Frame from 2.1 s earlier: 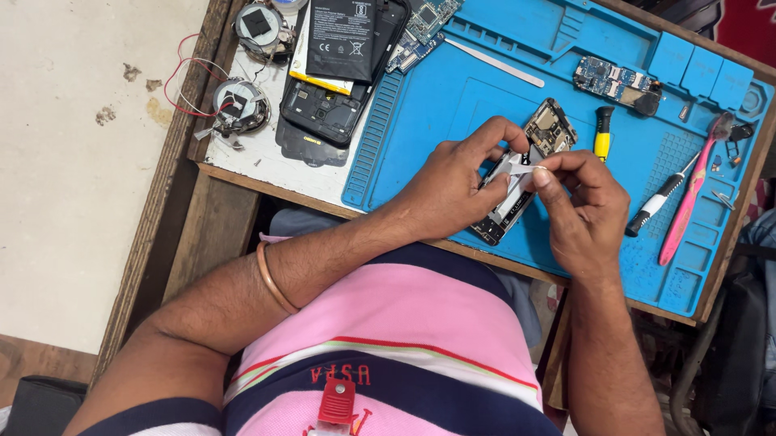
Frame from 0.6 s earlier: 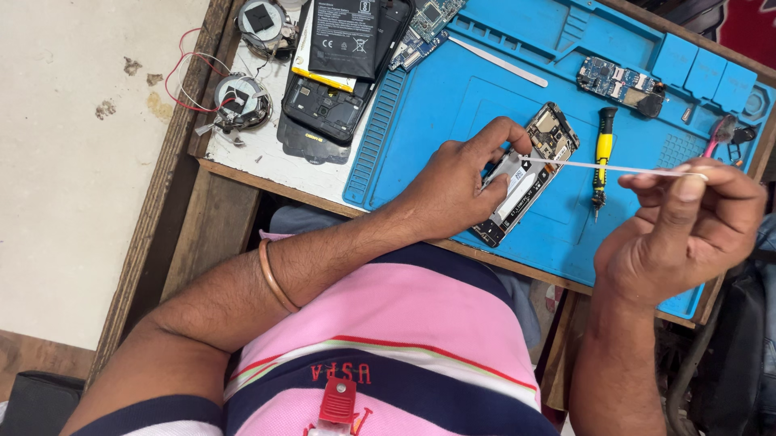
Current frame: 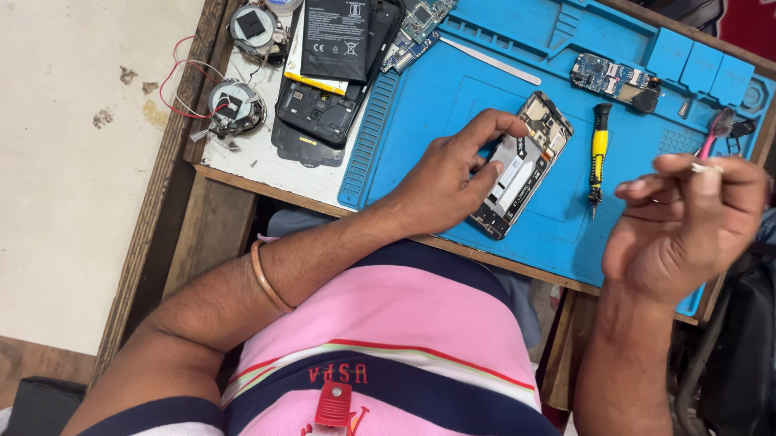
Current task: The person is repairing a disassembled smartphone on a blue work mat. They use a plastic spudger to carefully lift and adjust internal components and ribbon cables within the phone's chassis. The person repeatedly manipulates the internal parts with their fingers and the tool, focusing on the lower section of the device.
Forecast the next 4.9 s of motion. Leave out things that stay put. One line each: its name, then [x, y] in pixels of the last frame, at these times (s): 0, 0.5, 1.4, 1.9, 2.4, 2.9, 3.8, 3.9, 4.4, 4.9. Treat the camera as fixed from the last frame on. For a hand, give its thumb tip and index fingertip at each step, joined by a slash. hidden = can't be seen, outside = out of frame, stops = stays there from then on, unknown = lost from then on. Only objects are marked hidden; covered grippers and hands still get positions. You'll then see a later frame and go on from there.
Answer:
open smartphone chassis: [520, 165] [518, 136] stops
white stretchy adhesive strip: [706, 168] [632, 165] [525, 189] hidden hidden hidden [518, 190] stops
left hand: [500, 167]/[520, 128] [496, 157]/[526, 92] [522, 213]/[529, 181] [500, 137]/[489, 150] [515, 178]/[514, 168] [513, 162]/[512, 161] [517, 178]/[495, 191] [514, 179]/[513, 180] [513, 193]/[512, 185] [508, 195]/[502, 188]
right hand: [708, 173]/[700, 179] [635, 169]/[626, 166] [535, 189]/[519, 194] [603, 169]/[571, 170] [572, 174]/[572, 167] [567, 177]/[569, 164] [518, 196]/[524, 191] [527, 194]/[532, 188] [521, 195]/[529, 186] [532, 190]/[539, 185]

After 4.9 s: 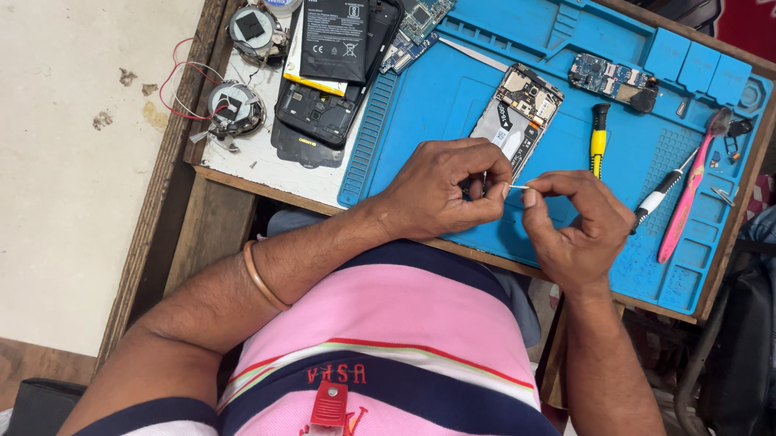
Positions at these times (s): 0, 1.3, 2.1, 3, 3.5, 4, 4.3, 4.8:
left hand: [506, 194]/[500, 188] [511, 183]/[518, 169] [511, 188]/[509, 180] [508, 182]/[509, 175] [514, 201]/[509, 195] [508, 163]/[494, 170] [498, 134]/[498, 113] [510, 218]/[531, 114]
right hand: [531, 189]/[537, 184] [528, 182]/[533, 178] [521, 182]/[527, 178] [524, 180]/[530, 175] [522, 192]/[529, 179] [576, 188]/[570, 189] [634, 172]/[616, 186] [590, 175]/[598, 190]

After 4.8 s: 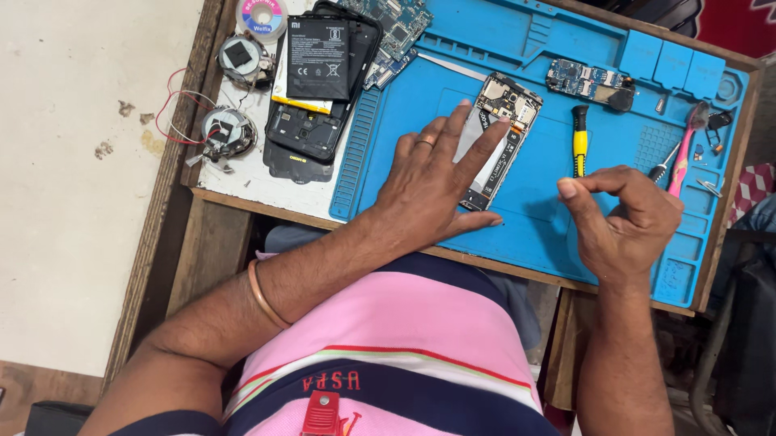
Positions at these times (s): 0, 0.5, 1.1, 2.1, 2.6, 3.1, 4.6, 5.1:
open smartphone chassis: [497, 142] [489, 148] [491, 158] [536, 127] [513, 137] [510, 142] [504, 135] [502, 134]
left hand: [496, 225]/[503, 124] [465, 212]/[487, 126] [457, 211]/[496, 132] [491, 188]/[499, 105] [477, 164]/[486, 115] [477, 169]/[488, 117] [473, 165]/[477, 112] [473, 163]/[476, 111]
right hand: [566, 178]/[576, 193] [505, 237]/[508, 229] [590, 160]/[590, 149] [539, 177]/[557, 152] [505, 192]/[519, 177] [494, 191]/[507, 181] stops

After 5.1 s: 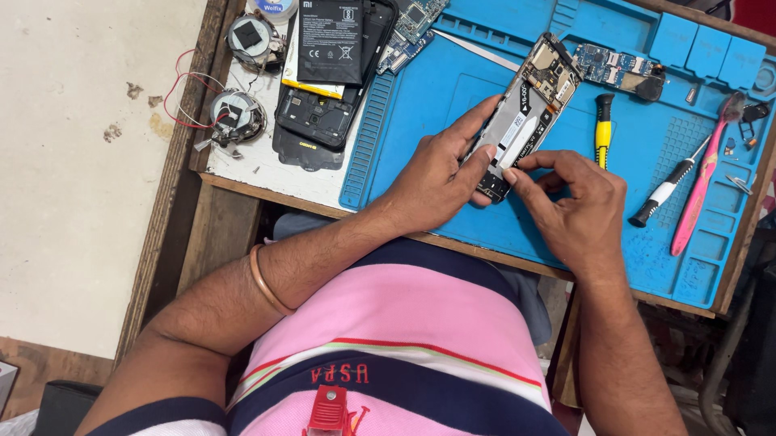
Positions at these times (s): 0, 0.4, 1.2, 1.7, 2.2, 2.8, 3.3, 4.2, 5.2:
right hand: [511, 173]/[526, 163] [515, 167]/[526, 162] [521, 160]/[528, 153] [507, 171]/[512, 167] [511, 172]/[523, 169] [507, 175]/[513, 168] [509, 175]/[521, 171] [518, 169]/[522, 163] [511, 172]/[523, 170]

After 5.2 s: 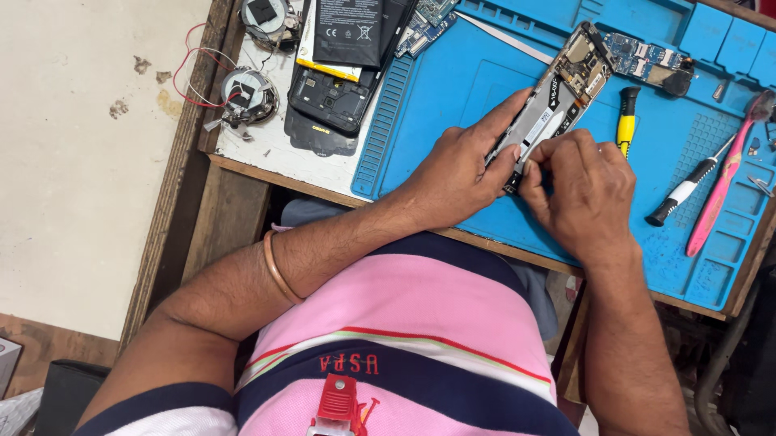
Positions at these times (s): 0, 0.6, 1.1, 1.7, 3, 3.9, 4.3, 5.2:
right hand: [530, 161]/[544, 159] [541, 159]/[547, 147] [553, 157]/[551, 151] [534, 165]/[544, 151] [534, 163]/[542, 148] [532, 159]/[541, 149] [533, 154]/[546, 151] [532, 151]/[540, 148]

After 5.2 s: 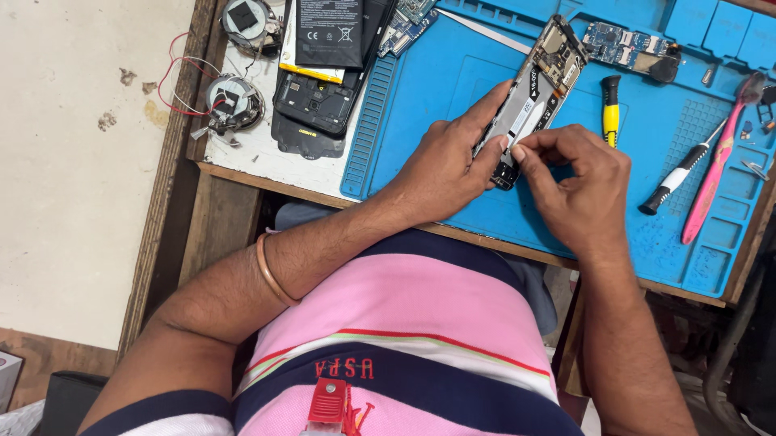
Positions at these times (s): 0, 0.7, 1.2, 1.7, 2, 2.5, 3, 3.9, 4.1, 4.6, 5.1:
open smartphone chassis: [532, 102] [536, 103] [535, 105] [534, 105] [534, 105] [535, 110] [540, 101] [548, 94] [549, 97] [538, 102] [539, 102]
left hand: [514, 135]/[516, 65] [512, 140]/[516, 71] [515, 140]/[518, 71] [516, 139]/[518, 69] [511, 140]/[518, 68] [506, 147]/[513, 83] [505, 136]/[508, 77] [524, 134]/[526, 57] [522, 141]/[529, 65] [515, 140]/[519, 70] [511, 141]/[523, 67]
right hand: [520, 148]/[528, 144] [521, 151]/[529, 141] [526, 155]/[529, 141] [517, 159]/[528, 160] [517, 159]/[531, 157] [577, 135]/[585, 138] [606, 143]/[593, 139] [540, 158]/[551, 154] [530, 155]/[540, 150] [527, 148]/[535, 145] [524, 149]/[534, 149]

